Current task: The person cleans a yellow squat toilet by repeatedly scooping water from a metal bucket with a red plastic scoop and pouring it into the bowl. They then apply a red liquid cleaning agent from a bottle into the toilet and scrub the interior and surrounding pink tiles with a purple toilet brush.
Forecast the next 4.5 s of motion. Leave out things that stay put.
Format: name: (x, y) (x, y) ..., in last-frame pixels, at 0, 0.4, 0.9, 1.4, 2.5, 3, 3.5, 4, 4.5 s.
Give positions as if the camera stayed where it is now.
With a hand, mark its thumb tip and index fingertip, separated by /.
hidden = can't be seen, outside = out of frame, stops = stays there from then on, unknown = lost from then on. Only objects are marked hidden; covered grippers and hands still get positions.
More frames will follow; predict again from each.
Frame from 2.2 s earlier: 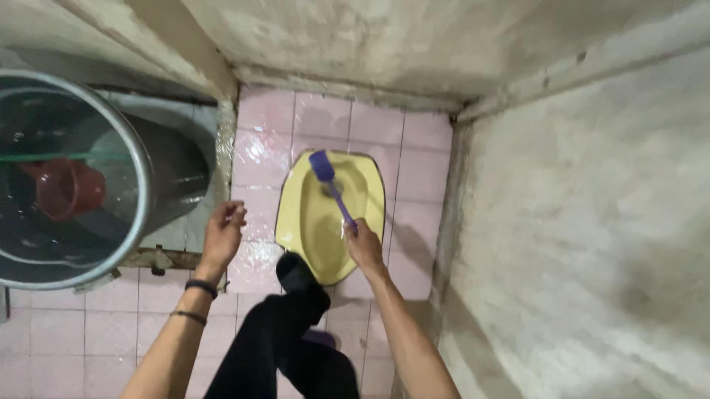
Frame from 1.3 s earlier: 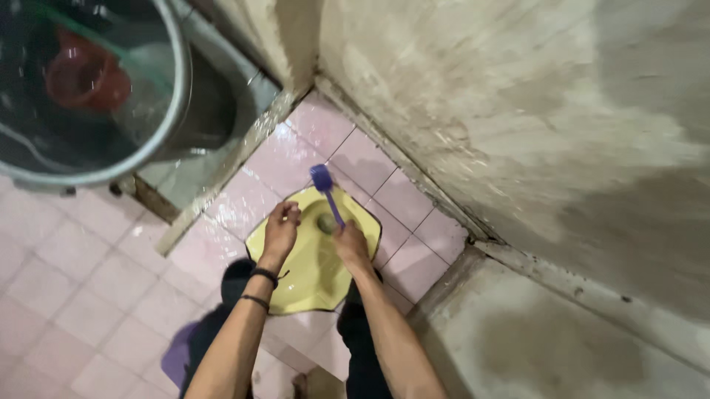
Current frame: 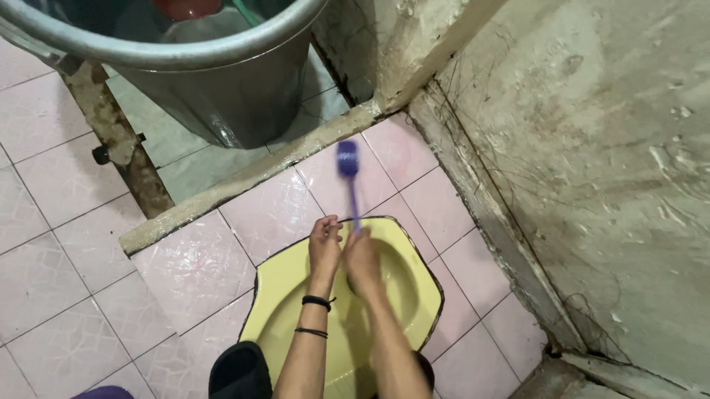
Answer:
purple toilet brush: (353, 199) (377, 195) (365, 180) (370, 164) (383, 201) (395, 199) (406, 196) (422, 161) (420, 144)
left hand: (334, 222)/(336, 219) (318, 224)/(322, 220) (298, 216)/(301, 212) (295, 217)/(298, 213) (325, 221)/(327, 218) (324, 220)/(327, 217) (324, 222)/(326, 220) (354, 223)/(357, 221) (363, 227)/(365, 225)
right hand: (353, 231)/(358, 237) (372, 221)/(373, 231) (362, 204)/(366, 210) (368, 189)/(375, 194) (379, 230)/(382, 239) (391, 229)/(393, 237) (399, 224)/(400, 232) (430, 185)/(440, 188) (429, 169)/(440, 167)

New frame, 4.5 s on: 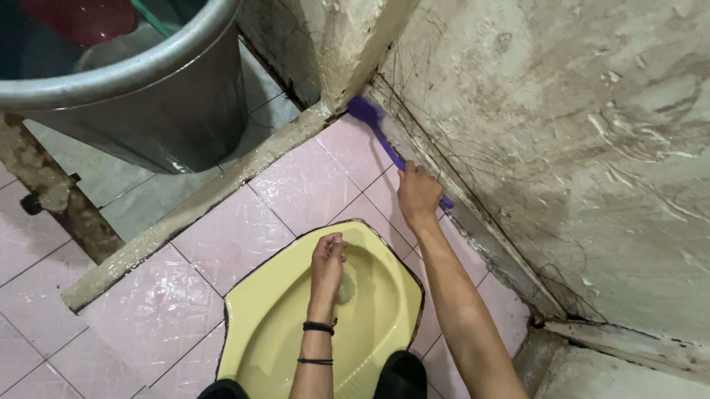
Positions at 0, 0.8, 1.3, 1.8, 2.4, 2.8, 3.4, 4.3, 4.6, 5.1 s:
purple toilet brush: (390, 151) (379, 203) (324, 185) (299, 186) (285, 200) (258, 219) (238, 230) (327, 217) (359, 207) (357, 246)
left hand: (339, 238)/(341, 235) (330, 236)/(332, 232) (301, 233)/(304, 228) (279, 237)/(284, 231) (253, 243)/(260, 237) (230, 249)/(237, 241) (214, 250)/(222, 242) (277, 256)/(279, 254) (292, 253)/(294, 252) (270, 241)/(276, 241)
right hand: (402, 176)/(412, 173) (383, 228)/(381, 232) (335, 202)/(342, 210) (313, 205)/(321, 211) (306, 224)/(313, 233) (273, 240)/(283, 247) (261, 254)/(274, 258) (327, 242)/(326, 255) (358, 228)/(354, 246) (359, 270)/(361, 285)

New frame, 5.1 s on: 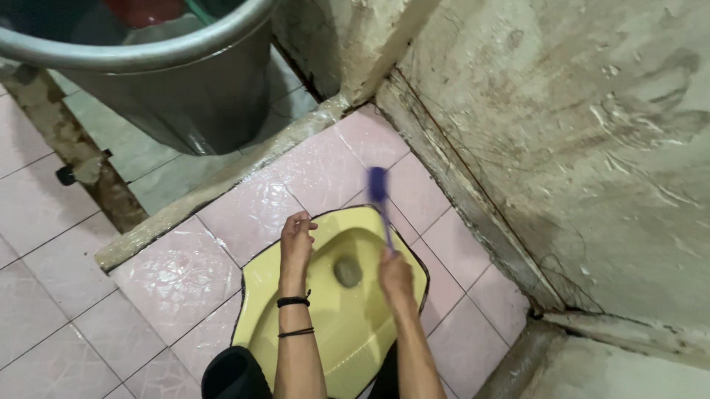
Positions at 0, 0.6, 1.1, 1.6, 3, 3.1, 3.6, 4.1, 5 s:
purple toilet brush: (385, 223) (404, 232) (393, 230) (365, 167) (310, 203) (295, 227) (280, 201) (377, 225) (430, 254)
left hand: (307, 215)/(310, 216) (296, 212)/(302, 208) (309, 212)/(314, 209) (310, 214)/(314, 213) (282, 215)/(287, 213) (261, 218)/(266, 215) (207, 226)/(218, 220) (248, 220)/(257, 215) (329, 229)/(336, 227)
right hand: (388, 244)/(388, 259) (403, 256)/(400, 270) (394, 253)/(393, 269) (368, 190)/(370, 208) (327, 229)/(332, 243) (315, 248)/(327, 259) (289, 227)/(300, 237) (374, 251)/(375, 271) (420, 273)/(408, 290)

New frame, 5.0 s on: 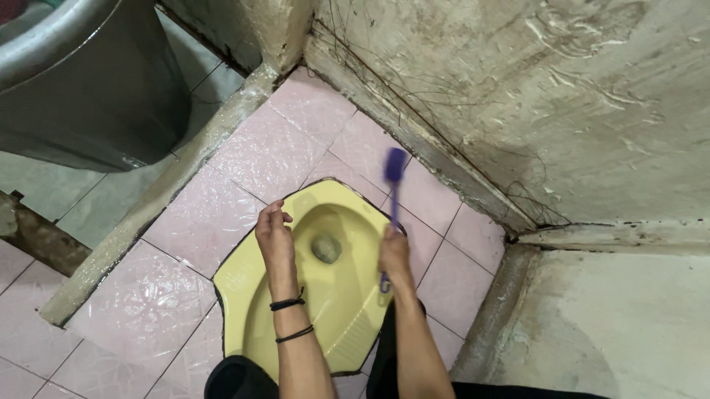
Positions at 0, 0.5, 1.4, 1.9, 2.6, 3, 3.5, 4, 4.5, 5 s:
purple toilet brush: (394, 204) (391, 208) (391, 202) (382, 200) (379, 169) (384, 185) (333, 179) (293, 182) (256, 174) (279, 159)
left hand: (276, 208)/(284, 204) (277, 206)/(285, 202) (269, 207)/(278, 202) (268, 207)/(276, 202) (268, 206)/(276, 201) (267, 206)/(275, 201) (271, 206)/(277, 204) (258, 207)/(263, 204) (228, 214)/(236, 210) (215, 222)/(222, 218)
right hand: (387, 226)/(380, 245) (382, 228)/(376, 246) (387, 223)/(384, 247) (380, 223)/(379, 242) (376, 187)/(374, 208) (385, 208)/(390, 227) (351, 201)/(356, 210) (310, 207)/(318, 220) (269, 197)/(281, 211) (287, 185)/(298, 199)

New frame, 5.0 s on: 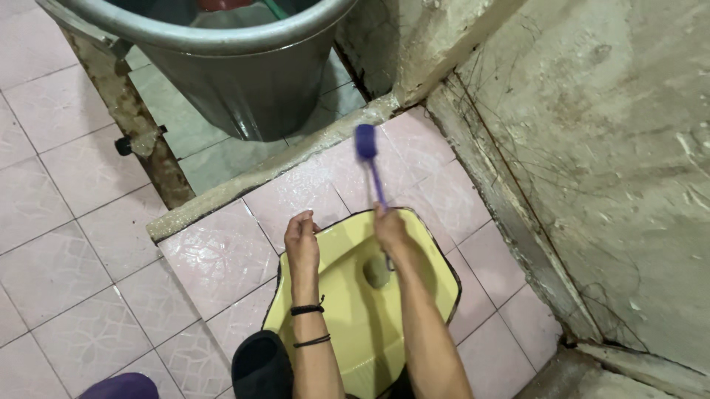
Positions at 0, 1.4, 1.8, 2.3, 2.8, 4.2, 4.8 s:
purple toilet brush: (376, 181) (368, 227) (277, 276) (308, 311) (330, 319) (356, 307) (339, 245)
left hand: (308, 217)/(313, 215) (369, 259)/(364, 268) (296, 312)/(293, 319) (339, 349)/(340, 356) (362, 360)/(363, 361) (376, 350)/(375, 350) (350, 278)/(348, 283)
right hand: (376, 206)/(378, 222) (407, 241)/(400, 239) (393, 242)/(383, 242) (353, 250)/(343, 251) (379, 238)/(367, 239) (413, 245)/(399, 245) (435, 249)/(438, 266)

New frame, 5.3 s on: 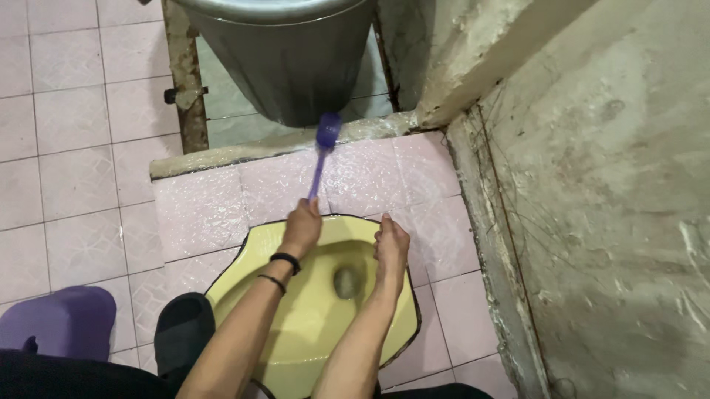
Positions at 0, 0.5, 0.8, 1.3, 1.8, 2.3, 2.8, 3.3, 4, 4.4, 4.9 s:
purple toilet brush: (318, 171) (353, 148) (369, 182) (391, 138) (395, 139) (371, 117) (366, 149) (372, 163) (354, 136) (358, 113) (376, 112)
left hand: (316, 197)/(312, 210) (347, 171)/(339, 183) (357, 206)/(348, 215) (377, 160)/(365, 168) (377, 154)/(365, 164) (359, 140)/(345, 151) (351, 171)/(340, 181) (354, 187)/(345, 196) (344, 156)/(337, 170) (350, 132)/(342, 147) (368, 136)/(364, 154)
right hand: (385, 215)/(378, 230) (403, 191)/(390, 205) (429, 198)/(413, 210) (427, 197)/(415, 214) (417, 191)/(408, 207) (398, 206)/(388, 221) (410, 186)/(403, 198) (408, 194)/(399, 205) stops

